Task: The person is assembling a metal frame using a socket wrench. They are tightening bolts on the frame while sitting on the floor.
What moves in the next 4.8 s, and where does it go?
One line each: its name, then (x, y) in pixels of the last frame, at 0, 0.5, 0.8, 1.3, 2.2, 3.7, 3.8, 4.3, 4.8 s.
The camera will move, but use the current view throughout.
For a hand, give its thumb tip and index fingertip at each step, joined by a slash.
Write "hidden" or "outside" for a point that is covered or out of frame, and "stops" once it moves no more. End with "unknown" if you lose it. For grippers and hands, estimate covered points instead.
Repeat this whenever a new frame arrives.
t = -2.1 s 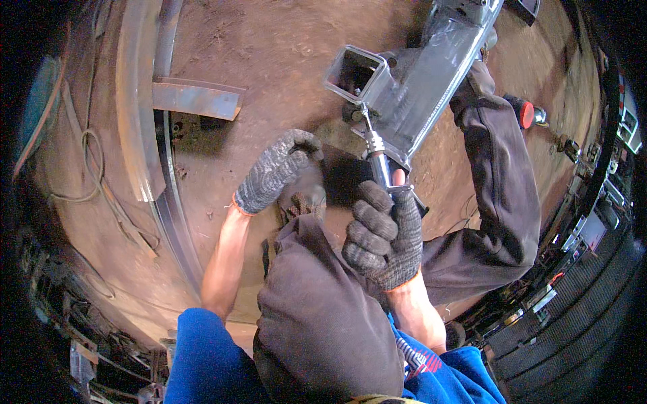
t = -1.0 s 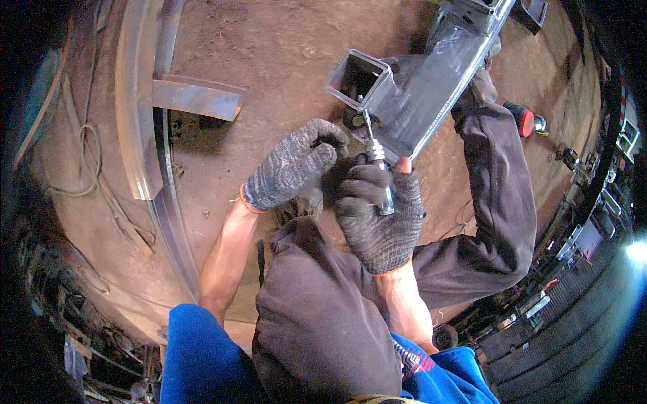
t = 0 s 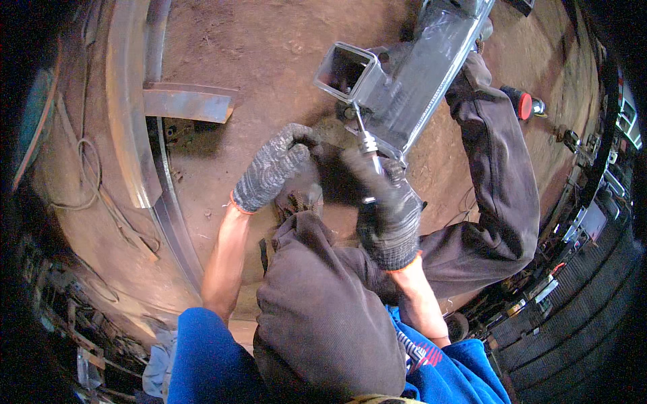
chrome T-handle wrench: (371, 155) (370, 159) (372, 162) (369, 162) (372, 162) (379, 166) (379, 167) (378, 164) (379, 161)
left hand: (308, 151)/(315, 144) (320, 152)/(328, 146) (361, 149)/(364, 141) (365, 148)/(370, 144) (365, 157)/(375, 154) (372, 172)/(382, 166) (367, 177)/(377, 168) (367, 177)/(375, 160) (375, 168)/(383, 164)
right hand: (359, 181)/(367, 142) (386, 187)/(365, 163) (387, 203)/(392, 182) (359, 197)/(375, 183) (369, 190)/(368, 189) (359, 201)/(371, 188) (361, 198)/(374, 199) (355, 201)/(360, 197) (430, 190)/(361, 202)

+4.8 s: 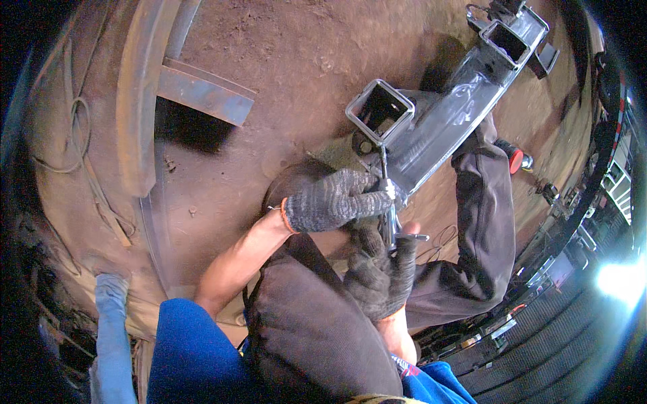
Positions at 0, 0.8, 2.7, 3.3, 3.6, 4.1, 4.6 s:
left hand: (386, 207)/(390, 203) (373, 219)/(398, 209) (373, 214)/(398, 203) (366, 219)/(397, 202) stops
right hand: (426, 232)/(367, 236) (393, 240)/(373, 237) (381, 228)/(381, 235) (371, 235)/(372, 239) (368, 238)/(364, 236) (432, 235)/(369, 236) (424, 237)/(367, 235)

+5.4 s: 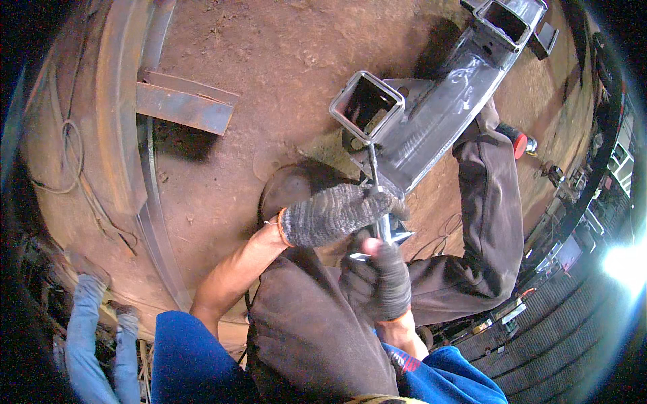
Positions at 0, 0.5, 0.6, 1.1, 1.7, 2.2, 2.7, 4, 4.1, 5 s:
chrome T-handle wrench: (381, 205) (382, 204) (384, 204) (381, 208) (378, 207) (373, 218) (415, 184) (409, 159) (409, 158) (410, 177)
left hand: (379, 207)/(396, 214) (380, 208)/(399, 212) (380, 208)/(400, 212) (389, 212)/(409, 208) (386, 241)/(406, 213) (374, 233)/(393, 218) (402, 189)/(418, 184) (399, 175)/(408, 161) (397, 174)/(404, 161) (381, 202)/(406, 174)
right hand: (373, 238)/(367, 248) (421, 224)/(372, 236) (409, 235)/(379, 250) (409, 233)/(376, 232) (374, 246)/(386, 237) (398, 241)/(402, 230) (444, 207)/(445, 196) (444, 169)/(441, 151) (444, 169)/(441, 151) (432, 195)/(433, 180)

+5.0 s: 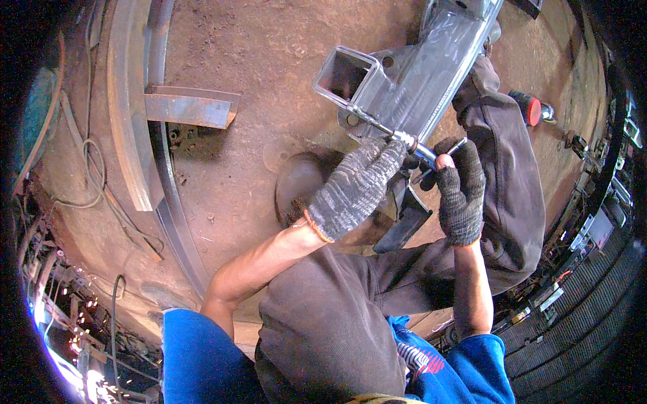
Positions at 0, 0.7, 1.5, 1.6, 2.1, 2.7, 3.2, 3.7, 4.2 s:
chrome T-handle wrench: (411, 144) (415, 160) (407, 168) (407, 166) (463, 263) hidden hidden hidden (563, 4)
left hand: (384, 173)/(403, 140) (396, 180)/(415, 157) (402, 184)/(413, 163) (401, 187)/(412, 162) (439, 291)/(464, 250) (512, 186)/(519, 164) unknown
right hand: (438, 161)/(439, 147) (434, 196)/(437, 184) (429, 217)/(433, 203) (430, 220)/(435, 201) (440, 311)/(471, 270) unknown

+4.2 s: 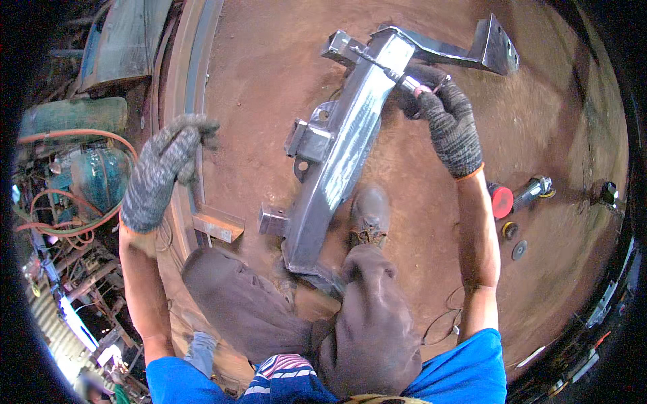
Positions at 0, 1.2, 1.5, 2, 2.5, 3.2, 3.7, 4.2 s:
chrome T-handle wrench: (397, 78) (384, 44) (395, 41) (390, 37) (400, 35) (395, 37) (393, 37) (388, 36)
left hand: (196, 130)/(212, 126) (318, 149)/(319, 137) (320, 150)/(322, 136) stops
right hand: (419, 90)/(410, 76) (384, 38)/(397, 47) (406, 45)/(398, 38) (401, 38)/(397, 32) (420, 41)/(407, 30) (407, 36)/(407, 34) (402, 15)/(400, 27) (396, 13)/(399, 25)

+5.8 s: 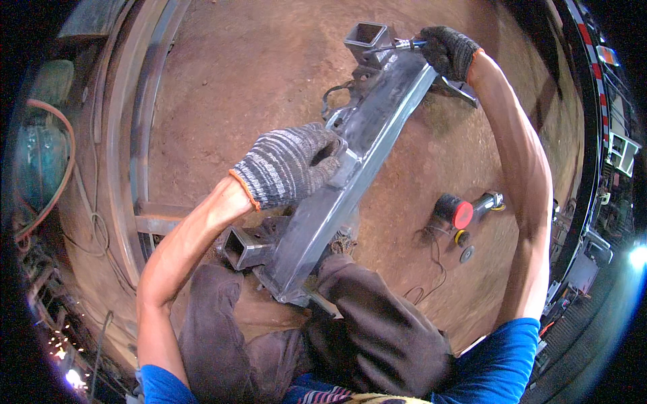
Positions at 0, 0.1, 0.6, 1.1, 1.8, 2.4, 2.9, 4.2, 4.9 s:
chrome T-handle wrench: (404, 45) (413, 47) (417, 123) (386, 83) (391, 77) (396, 71) (392, 77) (380, 70) hidden
left hand: (338, 161)/(336, 143) (340, 159)/(339, 139) (350, 138)/(343, 130) (384, 91)/(377, 100) (390, 81)/(386, 86) (374, 81)/(373, 87) (381, 105)/(367, 85) (370, 94)/(353, 88) (387, 124)/(414, 67)
right hand: (425, 42)/(425, 45) (430, 39)/(437, 50) (415, 139)/(414, 122) (385, 92)/(388, 80) (391, 82)/(395, 71) (384, 74)/(382, 71) (405, 67)/(379, 67) (366, 73)/(381, 75) (373, 98)/(381, 85)

